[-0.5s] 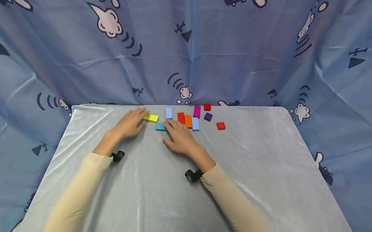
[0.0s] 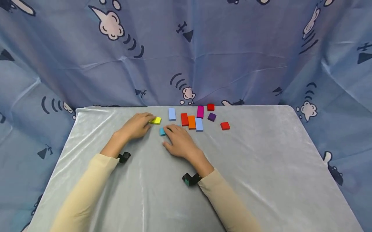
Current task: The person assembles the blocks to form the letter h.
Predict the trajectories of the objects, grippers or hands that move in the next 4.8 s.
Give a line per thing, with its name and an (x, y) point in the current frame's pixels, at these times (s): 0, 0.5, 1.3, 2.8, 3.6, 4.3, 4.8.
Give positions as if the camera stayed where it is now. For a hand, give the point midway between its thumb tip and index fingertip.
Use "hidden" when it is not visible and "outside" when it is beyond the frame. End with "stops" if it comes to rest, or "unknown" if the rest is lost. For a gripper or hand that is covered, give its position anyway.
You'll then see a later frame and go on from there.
long yellow block: (153, 120) (153, 123) (146, 139) (155, 174) (170, 190) stops
long teal block: (165, 131) (170, 134) (176, 135) (174, 136) (175, 147) (173, 158) (172, 162)
left hand: (160, 121) (159, 124) (157, 137) (165, 173) (179, 188) (180, 191) (181, 195)
right hand: (170, 135) (172, 138) (177, 138) (179, 134) (179, 145) (177, 156) (177, 159)

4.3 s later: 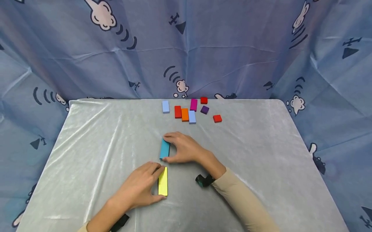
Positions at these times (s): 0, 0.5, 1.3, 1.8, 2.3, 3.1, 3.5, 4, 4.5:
left hand: (172, 181) (173, 185) (173, 185) (173, 185) (173, 185) (173, 166) stops
right hand: (170, 147) (170, 150) (168, 153) (168, 152) (171, 149) (178, 141) (181, 138) (184, 134) (189, 122)

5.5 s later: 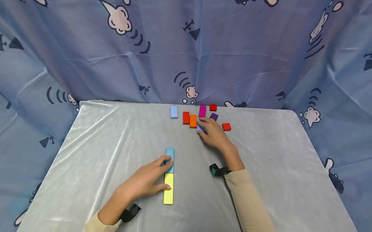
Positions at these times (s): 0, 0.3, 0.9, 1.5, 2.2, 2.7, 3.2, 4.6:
light blue block: (200, 125) (201, 125) (197, 130) (180, 135) (169, 137) (170, 139) stops
right hand: (203, 126) (203, 127) (201, 130) (183, 136) (173, 137) (174, 139) (173, 142) (175, 142)

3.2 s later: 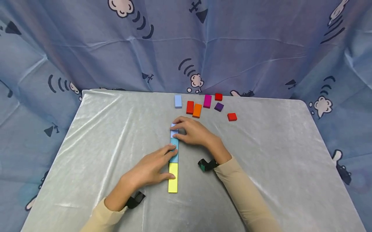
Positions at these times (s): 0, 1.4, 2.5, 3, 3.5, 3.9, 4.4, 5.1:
orange block: (197, 111) (197, 111) (197, 111) (197, 111) (197, 111) (196, 112) (196, 114) (183, 115)
right hand: (178, 133) (180, 133) (180, 132) (180, 130) (197, 112) (199, 112) (201, 115) (188, 115)

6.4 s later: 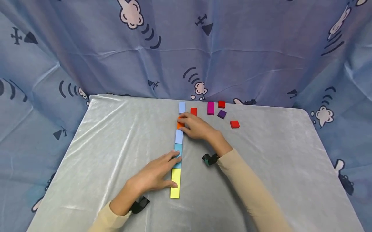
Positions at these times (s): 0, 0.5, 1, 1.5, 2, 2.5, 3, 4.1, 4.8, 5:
light blue block: (182, 108) (182, 108) (182, 108) (182, 108) (182, 108) (182, 108) (181, 108) (186, 112) (196, 138) (199, 147)
right hand: (185, 125) (184, 125) (184, 125) (184, 126) (188, 117) (186, 109) (186, 109) (189, 112) (200, 137) (203, 146)

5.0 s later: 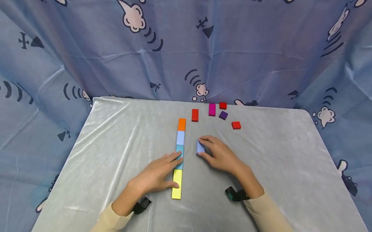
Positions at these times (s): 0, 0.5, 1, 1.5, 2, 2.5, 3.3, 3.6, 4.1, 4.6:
light blue block: (201, 148) (208, 164) (212, 174) (213, 179) (213, 187) (214, 188) stops
right hand: (204, 147) (212, 164) (215, 173) (216, 179) (218, 186) (219, 188) (219, 190) (219, 189) (216, 184) (217, 170)

